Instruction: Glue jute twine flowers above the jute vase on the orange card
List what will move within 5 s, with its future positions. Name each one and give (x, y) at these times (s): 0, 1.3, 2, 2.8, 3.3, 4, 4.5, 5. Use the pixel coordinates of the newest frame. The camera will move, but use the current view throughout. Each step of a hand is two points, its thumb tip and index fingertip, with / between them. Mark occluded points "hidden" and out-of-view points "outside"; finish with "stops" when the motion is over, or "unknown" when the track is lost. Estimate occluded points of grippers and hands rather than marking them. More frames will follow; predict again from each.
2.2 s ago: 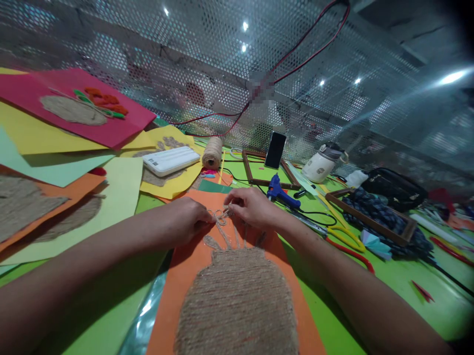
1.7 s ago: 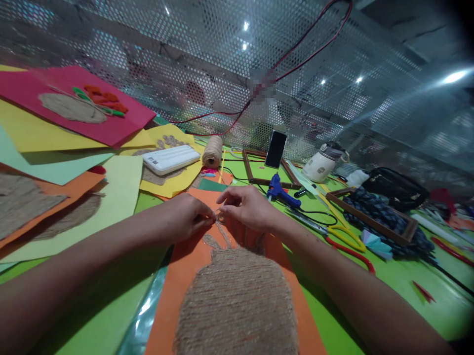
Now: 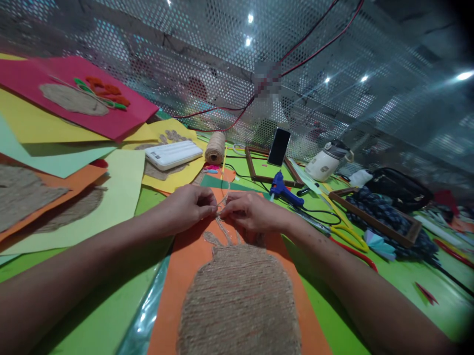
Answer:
left hand: (213, 210)/(211, 215) (215, 207)/(209, 211) (212, 207)/(208, 211) (219, 206)/(212, 214) (214, 211)/(216, 214) (215, 212)/(220, 218) (217, 218)/(218, 226) unknown
right hand: (231, 216)/(221, 225) (237, 212)/(225, 219) (234, 217)/(225, 228) (219, 201)/(222, 204) (231, 207)/(234, 211) (233, 215)/(237, 218) stops

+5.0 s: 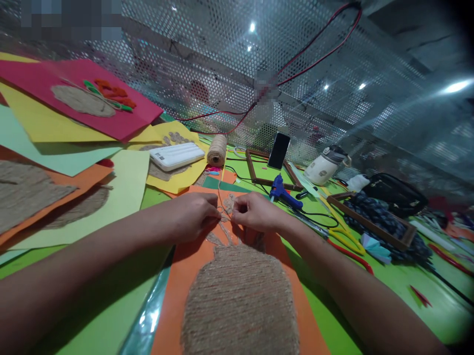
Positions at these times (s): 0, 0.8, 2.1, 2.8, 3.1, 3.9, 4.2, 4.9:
strand of jute twine: (221, 200) (221, 199) (224, 200) (224, 200) (223, 200) (221, 184) (219, 186) (219, 191)
right hand: (237, 218)/(239, 221) (235, 214)/(237, 215) (237, 219)/(241, 220) (240, 222)/(242, 222) (238, 220)/(241, 222) (224, 216)/(225, 222) (220, 217)/(220, 222) (225, 221)/(222, 225)

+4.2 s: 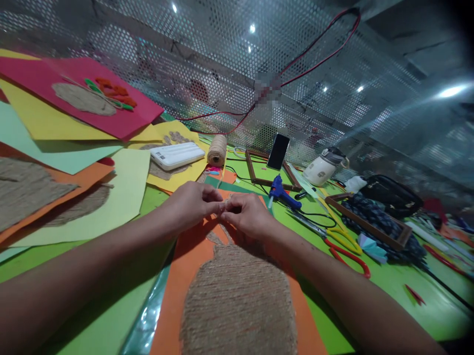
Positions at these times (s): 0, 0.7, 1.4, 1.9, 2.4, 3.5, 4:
right hand: (221, 216)/(221, 222) (225, 221)/(222, 224) (225, 217)/(226, 221) (228, 216)/(229, 220) (231, 212)/(233, 217) (227, 217)/(232, 220) (234, 212)/(231, 215)

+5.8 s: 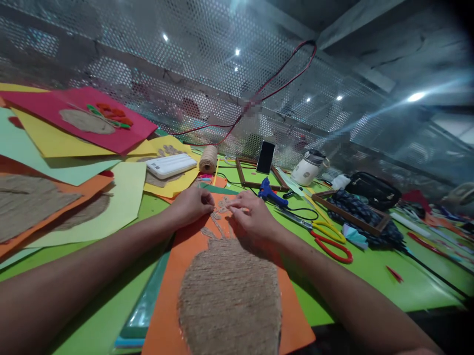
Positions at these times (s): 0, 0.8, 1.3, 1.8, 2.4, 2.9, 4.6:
scissors with red and yellow handles: (315, 229) (320, 229) (333, 246) (269, 241) (263, 241) (263, 242) (352, 252)
strand of jute twine: (201, 184) (211, 187) (209, 191) (211, 197) (213, 212) (212, 212) (181, 196)
left hand: (212, 208)/(211, 209) (213, 206)/(213, 206) (214, 209)/(212, 212) (217, 209)/(213, 213) (217, 208)/(214, 213) (216, 208)/(213, 213) (182, 183)/(173, 191)
right hand: (232, 210)/(226, 213) (340, 239)/(333, 234) (344, 257)/(328, 237) (284, 250)/(265, 230) (266, 247)/(263, 241) (264, 251)/(264, 246) (331, 217)/(324, 217)

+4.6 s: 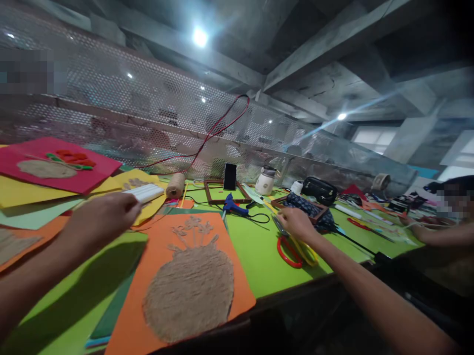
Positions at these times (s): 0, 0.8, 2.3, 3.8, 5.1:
scissors with red and yellow handles: (288, 240) (270, 232) stops
blue hot glue gun: (233, 206) (237, 186) (206, 219) stops
right hand: (276, 217)/(274, 219) (232, 192)/(232, 190) (201, 223)/(203, 230) (199, 227)/(192, 228) (200, 217)/(211, 229)

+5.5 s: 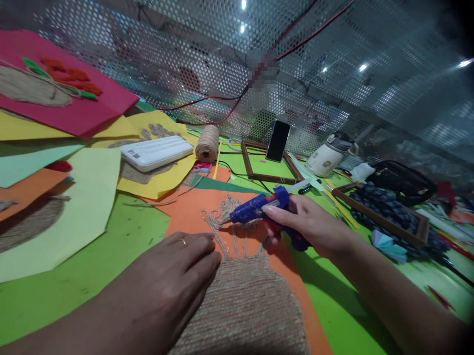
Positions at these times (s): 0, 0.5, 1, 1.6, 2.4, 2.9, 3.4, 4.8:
right hand: (259, 212)/(272, 234) (255, 213)/(270, 237) (254, 211)/(264, 229) (251, 207)/(263, 233) (253, 210)/(261, 226) (254, 218)/(264, 226) (249, 217)/(258, 227) (252, 212)/(262, 228)

